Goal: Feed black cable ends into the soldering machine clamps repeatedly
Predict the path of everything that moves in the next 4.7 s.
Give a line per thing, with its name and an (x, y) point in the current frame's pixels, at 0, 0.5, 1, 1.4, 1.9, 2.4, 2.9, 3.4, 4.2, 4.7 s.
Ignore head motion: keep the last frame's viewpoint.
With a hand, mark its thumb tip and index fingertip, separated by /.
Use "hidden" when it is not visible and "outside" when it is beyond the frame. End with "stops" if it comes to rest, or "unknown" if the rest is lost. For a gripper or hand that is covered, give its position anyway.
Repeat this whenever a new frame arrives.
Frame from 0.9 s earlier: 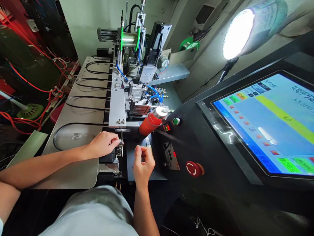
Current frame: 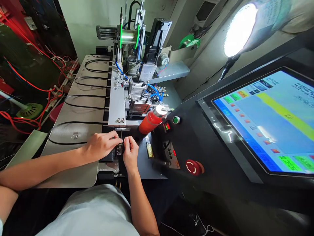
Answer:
black cable: (50, 134) (49, 134) (49, 135) (53, 137) (56, 141) (53, 138) (53, 137) (53, 137) (54, 137) (49, 132)
left hand: (117, 141)/(120, 141) (115, 144)/(119, 143) (114, 142)/(120, 142) (119, 142)/(120, 144) (121, 147)/(121, 153) (119, 139)/(118, 145) (118, 140)/(117, 145) (118, 140)/(116, 146) (119, 141)/(116, 145) (115, 143)/(120, 143)
right hand: (126, 137)/(126, 147) (128, 138)/(127, 146) (129, 142)/(125, 143) (128, 145)/(124, 146) (126, 150)/(124, 153) (142, 145)/(135, 150) (138, 145)/(132, 150) (133, 143)/(129, 149) (125, 137)/(125, 146) (126, 138)/(125, 146)

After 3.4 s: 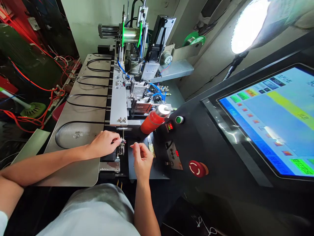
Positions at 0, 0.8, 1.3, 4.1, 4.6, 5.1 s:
black cable: (55, 136) (56, 136) (51, 131) (60, 117) stops
black cable: hidden hidden hidden (37, 108) (39, 140) (38, 140)
left hand: (120, 140)/(118, 145) (121, 140)/(117, 144) (116, 142)/(121, 143) (32, 109)/(37, 113) (127, 151)/(123, 155) (125, 154)/(124, 157)
right hand: (135, 143)/(130, 149) (126, 137)/(127, 145) (127, 137)/(127, 146) (164, 205)/(158, 217) (130, 153)/(128, 154) (130, 156)/(131, 163)

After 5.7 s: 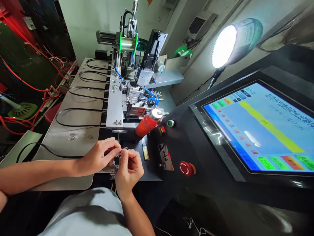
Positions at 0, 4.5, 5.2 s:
black cable: (27, 146) (71, 92) (71, 92)
black cable: hidden (10, 157) (33, 137)
left hand: (121, 149)/(118, 156) (104, 129)/(103, 133) (105, 132)/(103, 136)
right hand: (125, 151)/(122, 158) (161, 196)/(153, 203) (151, 193)/(154, 197)

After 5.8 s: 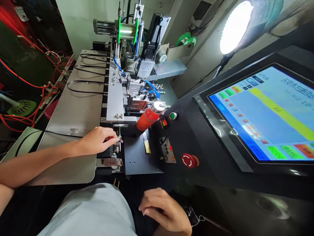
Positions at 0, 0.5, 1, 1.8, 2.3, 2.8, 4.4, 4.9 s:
black cable: (37, 131) (38, 131) (38, 132) (40, 132) (39, 132) (39, 131) (46, 119) (46, 119)
left hand: (117, 138)/(113, 143) (118, 136)/(112, 141) (118, 136)/(114, 141) (114, 138)/(119, 138) (113, 136)/(117, 135) (111, 138)/(109, 139) unknown
right hand: (143, 208)/(139, 215) (129, 154)/(127, 161) (128, 137)/(126, 144) (124, 133)/(124, 142) (129, 136)/(127, 142) (129, 141)/(123, 136) unknown

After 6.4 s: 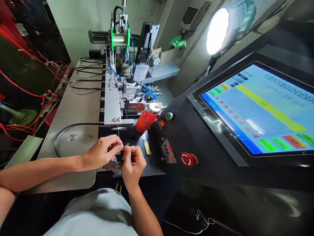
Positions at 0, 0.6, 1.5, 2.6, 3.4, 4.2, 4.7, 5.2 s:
black cable: (54, 142) (49, 138) (46, 136) (45, 136) (54, 119) stops
black cable: hidden hidden hidden hidden hidden hidden (23, 141) (49, 132)
left hand: (122, 145)/(119, 151) (115, 140)/(113, 145) (115, 140)/(114, 141) (107, 141)/(106, 143) (48, 110)/(52, 112) (40, 128)/(39, 132) (112, 142)/(113, 144) (121, 159)/(117, 163)
right hand: (126, 147)/(124, 154) (132, 147)/(131, 154) (122, 136)/(122, 145) (128, 144)/(121, 140) unknown

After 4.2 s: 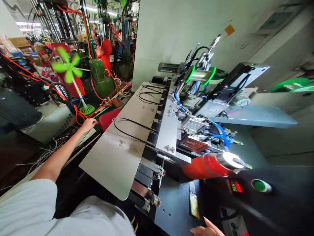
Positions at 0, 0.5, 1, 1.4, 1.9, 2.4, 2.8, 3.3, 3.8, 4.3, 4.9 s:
black cable: hidden (104, 130) (115, 130) (113, 132) (109, 130) (106, 130) stops
left hand: (101, 121)/(98, 123) (162, 169)/(161, 171) (162, 193)/(155, 194) (171, 180)/(164, 186) (165, 170)/(159, 174) (161, 167)/(154, 171) (162, 167)/(153, 170) (161, 167)/(154, 171) (161, 167)/(154, 170) (159, 167)/(161, 168) (154, 165)/(155, 165)

